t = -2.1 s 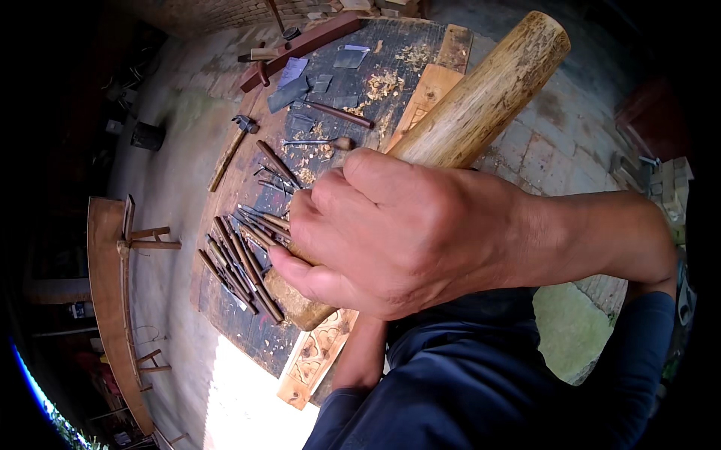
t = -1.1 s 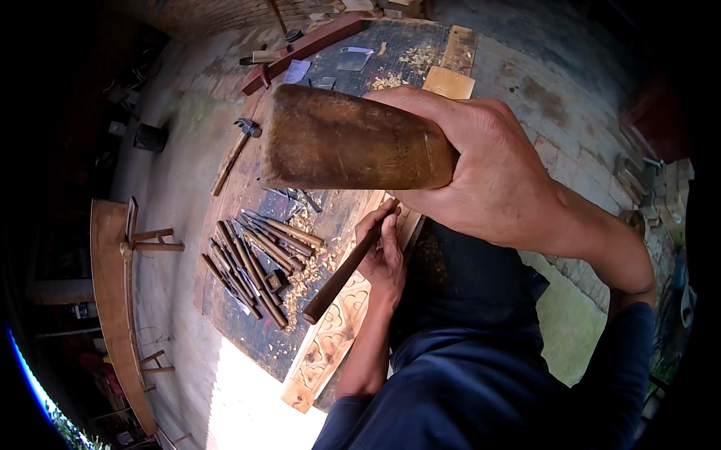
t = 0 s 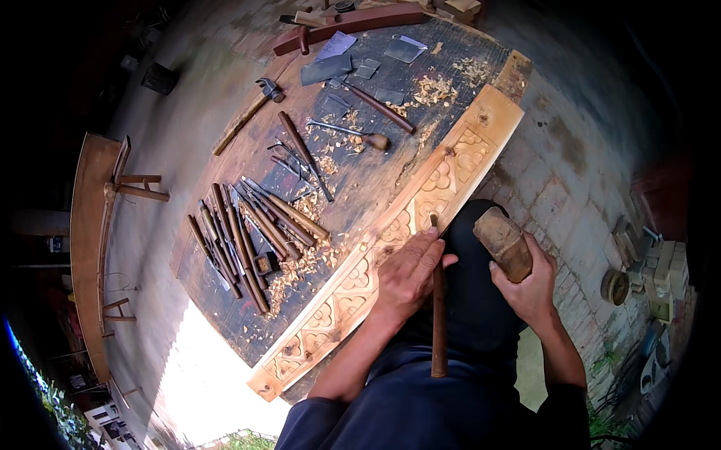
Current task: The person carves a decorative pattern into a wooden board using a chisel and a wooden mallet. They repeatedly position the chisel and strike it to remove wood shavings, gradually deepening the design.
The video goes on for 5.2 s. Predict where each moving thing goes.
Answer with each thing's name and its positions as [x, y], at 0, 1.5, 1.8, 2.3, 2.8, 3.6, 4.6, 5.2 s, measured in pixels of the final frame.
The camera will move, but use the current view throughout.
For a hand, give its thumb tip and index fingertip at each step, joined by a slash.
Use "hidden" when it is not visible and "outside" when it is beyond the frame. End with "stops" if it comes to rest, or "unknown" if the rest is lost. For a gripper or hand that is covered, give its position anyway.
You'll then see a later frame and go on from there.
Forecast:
wooden mallet: [507, 250] [523, 358] [510, 370] [505, 394] [485, 394] [495, 395] [551, 207] [515, 211]
long wooden-handled chisel: [438, 298] [454, 298] [454, 297] [453, 292] [457, 288] [442, 285] [364, 260] [377, 268]
left hand: [451, 255]/[441, 239] [458, 257]/[446, 243] [457, 257]/[445, 241] [455, 255]/[444, 239] [453, 252]/[443, 235] [449, 248]/[438, 231] [410, 232]/[403, 225] [420, 238]/[414, 232]
right hand: [496, 264]/[511, 229] [524, 336]/[539, 326] [513, 355]/[507, 372] [491, 382]/[447, 438] [463, 401]/[417, 411] [451, 407]/[417, 407] [535, 224]/[560, 166] [515, 222]/[527, 158]

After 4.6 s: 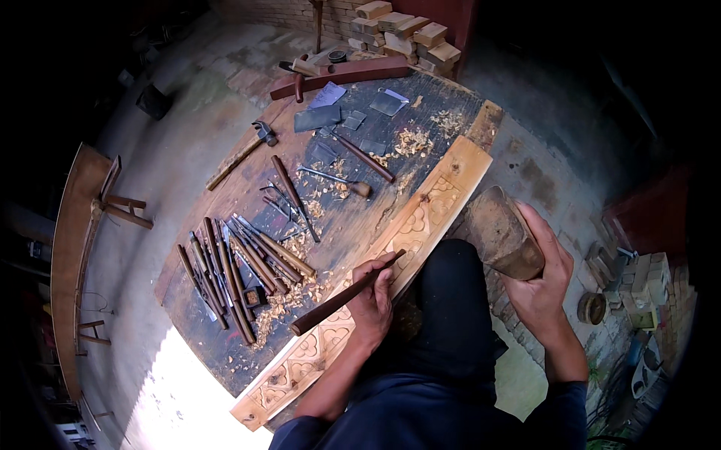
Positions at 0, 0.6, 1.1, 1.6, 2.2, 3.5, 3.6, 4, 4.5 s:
wooden mallet: [509, 238] [477, 244] [460, 253] [453, 259] [459, 260] [484, 222] [514, 229] [502, 271] [509, 268]
long wooden-handled chisel: [347, 295] [358, 302] [349, 302] [343, 298] hidden [300, 249] [289, 250] [495, 237] [482, 224]
left hand: [388, 269]/[382, 264] [398, 274]/[392, 270] [386, 277]/[387, 264] [388, 277]/[393, 261] [407, 281]/[399, 260] [343, 243]/[340, 234] [328, 240]/[320, 229] [474, 253]/[466, 233] [492, 233]/[481, 215]
right hand: [498, 255]/[515, 205] [479, 254]/[485, 201] [465, 257]/[464, 207] [462, 256]/[451, 210] [420, 271]/[383, 252] [484, 234]/[491, 188] [493, 252]/[503, 216] [490, 271]/[492, 258] [500, 260]/[499, 251]

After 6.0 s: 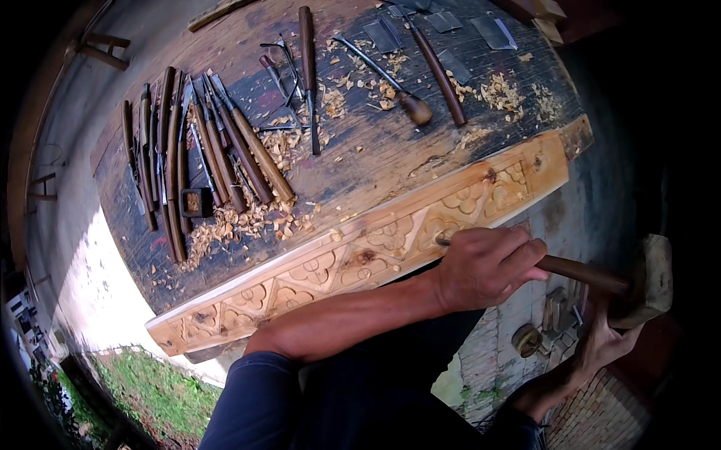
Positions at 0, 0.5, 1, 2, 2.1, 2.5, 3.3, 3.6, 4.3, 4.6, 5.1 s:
wooden mallet: [636, 301] [645, 304] [633, 320] [638, 319] [646, 333] [654, 356] [597, 337] [598, 336] [617, 363] [620, 359] [618, 355]
long wooden-handled chisel: [541, 262] [538, 253] [537, 298] [536, 276] [537, 273] [534, 276] [511, 313] [510, 310] [528, 294] stops
left hand: [542, 283]/[540, 251] [542, 272]/[534, 242] [537, 320]/[538, 287] [540, 298]/[530, 264] [539, 298]/[529, 263] [535, 300]/[524, 264] [515, 333]/[496, 305] [515, 331]/[497, 303] [533, 320]/[512, 286] stops
right hand: [617, 293]/[642, 285] [636, 291]/[664, 288] [616, 301]/[636, 290] [624, 296]/[650, 287] [638, 306]/[663, 298] [652, 324]/[675, 316] [579, 323]/[612, 314] [580, 323]/[614, 313] [605, 327]/[638, 330] [608, 329]/[632, 329] [610, 333]/[629, 331]

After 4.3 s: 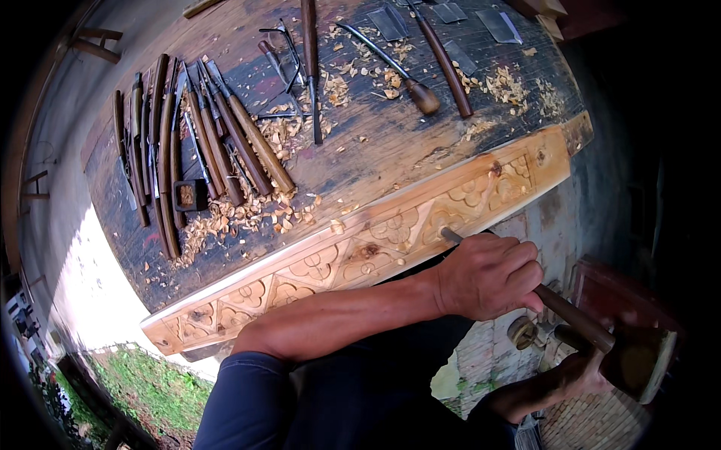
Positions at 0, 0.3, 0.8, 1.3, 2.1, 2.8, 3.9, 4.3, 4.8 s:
wooden mallet: [617, 358] [621, 353] [618, 350] [614, 346] [590, 349] [592, 351] [634, 416] [593, 161] [549, 88]
long wooden-handled chisel: [534, 288] [535, 288] [533, 286] [529, 283] [489, 327] [481, 336] [525, 297] [470, 350] [343, 308]
left hand: [539, 314]/[518, 281] [539, 312]/[518, 280] [536, 311]/[516, 281] [537, 310]/[515, 279] [516, 330]/[483, 318] [504, 342]/[476, 322] [541, 276]/[497, 275] [492, 351]/[467, 341] [353, 315]/[338, 293]
right hand: [606, 321]/[637, 326] [609, 323]/[632, 324] [610, 328]/[629, 326] [607, 335]/[635, 339] [580, 329]/[601, 328] [573, 332]/[615, 331] [637, 364]/[661, 357] [578, 174]/[597, 149] [529, 86]/[553, 67]

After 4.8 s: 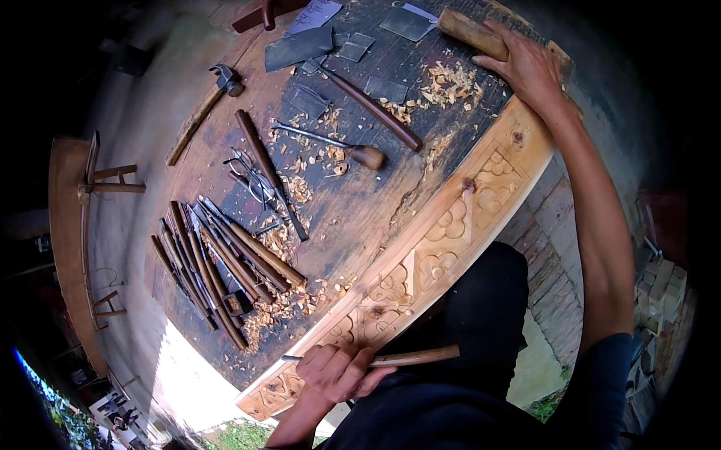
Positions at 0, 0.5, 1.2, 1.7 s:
wooden mallet: [496, 47] [496, 62] stops
long wooden-handled chisel: [377, 360] [371, 348] [327, 279] [330, 272]
left hand: [390, 363]/[368, 349] [382, 349]/[364, 337] [324, 292]/[316, 277] [334, 281]/[323, 274]
right hand: [478, 60]/[487, 21] [495, 51]/[502, 31] [415, 190]/[413, 180] [411, 191]/[408, 181]

